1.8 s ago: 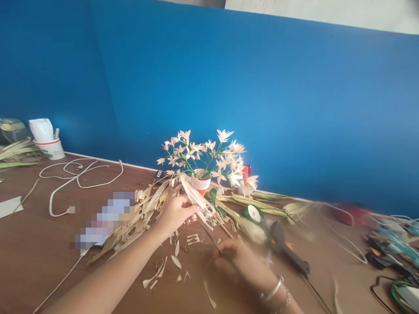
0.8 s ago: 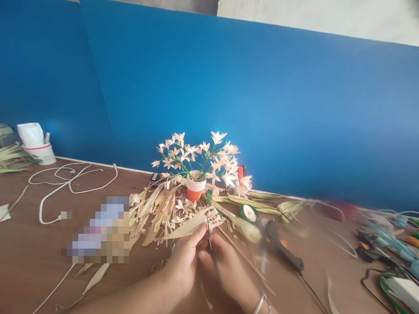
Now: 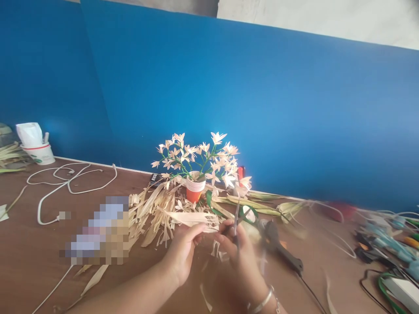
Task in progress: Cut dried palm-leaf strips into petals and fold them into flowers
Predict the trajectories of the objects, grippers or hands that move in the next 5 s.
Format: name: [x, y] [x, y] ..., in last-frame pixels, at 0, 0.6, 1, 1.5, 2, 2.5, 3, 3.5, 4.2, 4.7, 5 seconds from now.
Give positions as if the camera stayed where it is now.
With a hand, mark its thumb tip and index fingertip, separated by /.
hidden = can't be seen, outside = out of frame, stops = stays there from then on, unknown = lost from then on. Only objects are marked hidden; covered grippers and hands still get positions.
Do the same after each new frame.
scissors: [236, 225] [234, 223] [233, 223] [232, 225] [229, 227] [228, 227] [230, 227] [230, 227] [212, 237] stops
long dried leaf strip: [190, 219] [160, 219] stops
small folded leaf piece: hidden [214, 234] [216, 233] [214, 234] [214, 236] [214, 240] [213, 235] [209, 229] [205, 225] stops
left hand: [206, 222]/[207, 219] [196, 213]/[196, 212] [219, 234]/[212, 240] [215, 233]/[212, 237] [214, 240]/[213, 232] [214, 242]/[214, 230] [216, 238]/[210, 240] [210, 230]/[208, 235] [207, 226]/[204, 232] stops
right hand: [217, 234]/[223, 228] [217, 234]/[222, 228] [215, 235]/[222, 228] [216, 236]/[221, 228] [215, 237]/[221, 230] [213, 238]/[219, 230] [219, 233]/[222, 229] [213, 235]/[219, 230] [202, 249]/[202, 247] stops

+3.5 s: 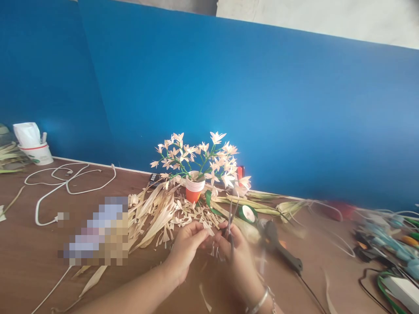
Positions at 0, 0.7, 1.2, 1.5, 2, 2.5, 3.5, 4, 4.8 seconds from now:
scissors: [230, 227] [211, 237] [211, 238] [211, 238] [213, 238] [213, 236] [215, 238] [215, 244] [219, 244]
small folded leaf piece: [208, 229] [204, 225] [205, 225] [205, 226] [206, 227] [205, 225] [203, 225] [195, 220] [197, 248]
left hand: [210, 230]/[207, 235] [207, 226]/[203, 232] [207, 226]/[204, 232] [207, 225]/[204, 232] [206, 223]/[205, 230] [206, 224]/[205, 228] [205, 227]/[203, 230] [195, 227]/[193, 221] [181, 233]/[186, 233]
right hand: [213, 235]/[219, 230] [201, 249]/[202, 247] [201, 250]/[203, 250] [200, 248]/[203, 250] [202, 249]/[207, 252] [203, 251]/[210, 253] [207, 254]/[215, 255] [205, 256]/[212, 257] [208, 245]/[211, 248]

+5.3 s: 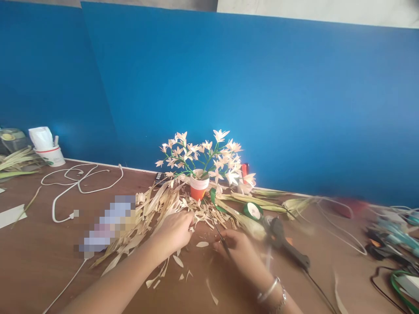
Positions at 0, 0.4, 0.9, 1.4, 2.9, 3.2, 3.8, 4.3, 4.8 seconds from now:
small folded leaf piece: [202, 244] [204, 244] [209, 225] [212, 225] [212, 225] [211, 225] [209, 223] [218, 235] [217, 233]
left hand: [189, 232]/[193, 229] [202, 243]/[206, 246] [210, 222]/[208, 223] [213, 227]/[212, 227] [212, 225]/[210, 226] [212, 225]/[209, 227] [211, 228]/[207, 226] [217, 240]/[217, 236] [217, 233]/[216, 235]

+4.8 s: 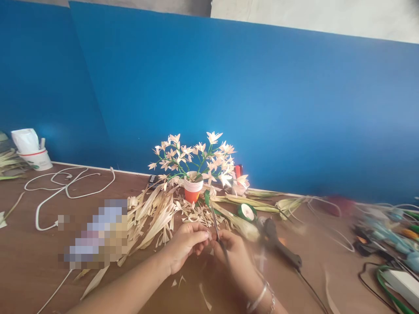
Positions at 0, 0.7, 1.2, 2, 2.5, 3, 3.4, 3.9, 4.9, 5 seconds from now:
scissors: [218, 235] [220, 229] [221, 228] [216, 233] [210, 237] [210, 237] [210, 238] [210, 238] [216, 241] [216, 240]
small folded leaf piece: [211, 235] [211, 236] [211, 235] [206, 229] [203, 226] [203, 225] [203, 225] [203, 225] [199, 230] [199, 230]
left hand: [211, 236]/[210, 238] [211, 239]/[209, 238] [211, 237]/[208, 237] [207, 228]/[204, 233] [203, 225]/[202, 228] [203, 224]/[203, 227] [204, 223]/[202, 227] [203, 224]/[200, 226] [190, 229]/[194, 234] [180, 236]/[184, 241]
right hand: [207, 240]/[211, 244] [213, 235]/[213, 242] [213, 234]/[213, 240] [207, 241]/[207, 244] [201, 250]/[203, 252] [200, 250]/[204, 253] [201, 248]/[204, 254] [202, 249]/[206, 255] [212, 246]/[212, 252] [212, 246]/[211, 251]

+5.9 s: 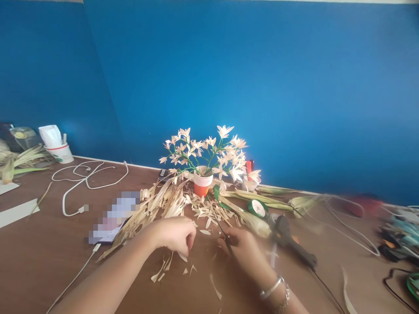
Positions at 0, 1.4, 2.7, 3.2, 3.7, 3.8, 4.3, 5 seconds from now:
scissors: [225, 236] [225, 235] [226, 232] [231, 228] [229, 223] [229, 223] [238, 219] [236, 218]
wide fringed dried leaf: hidden hidden [191, 216] [220, 217] [213, 216] [213, 216] [217, 215] [216, 218]
left hand: [187, 253]/[191, 252] [181, 206]/[181, 211] [198, 196]/[195, 201] [212, 206]/[214, 210] [226, 226]/[222, 224] [226, 229]/[222, 226] [225, 232]/[229, 228] [220, 222]/[219, 239]
right hand: [221, 241]/[220, 245] [221, 241]/[222, 246] [216, 238]/[218, 239] [223, 236]/[224, 242] [222, 233]/[223, 238] [221, 234]/[224, 239] [224, 230]/[230, 236] [227, 228]/[229, 236]

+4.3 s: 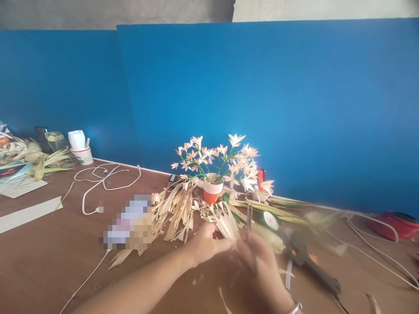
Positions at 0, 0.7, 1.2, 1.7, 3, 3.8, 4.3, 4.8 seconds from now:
scissors: [249, 230] [248, 229] [253, 228] [249, 230] [237, 240] [239, 238] [250, 233] [251, 232]
wide fringed dried leaf: [227, 225] [226, 228] [222, 226] [234, 260] [217, 219] [221, 221] [224, 235] [229, 228]
left hand: [235, 243]/[239, 240] [230, 233]/[229, 251] [224, 228]/[227, 229] [224, 245]/[242, 244] [220, 220]/[216, 224] [222, 219]/[217, 222] [230, 236]/[227, 236] [233, 233]/[233, 237]
right hand: [235, 241]/[240, 248] [237, 239]/[240, 248] [240, 233]/[240, 240] [242, 243]/[237, 239] [227, 250]/[228, 253] [228, 244]/[231, 251] [238, 240]/[238, 244] [238, 239]/[236, 245]

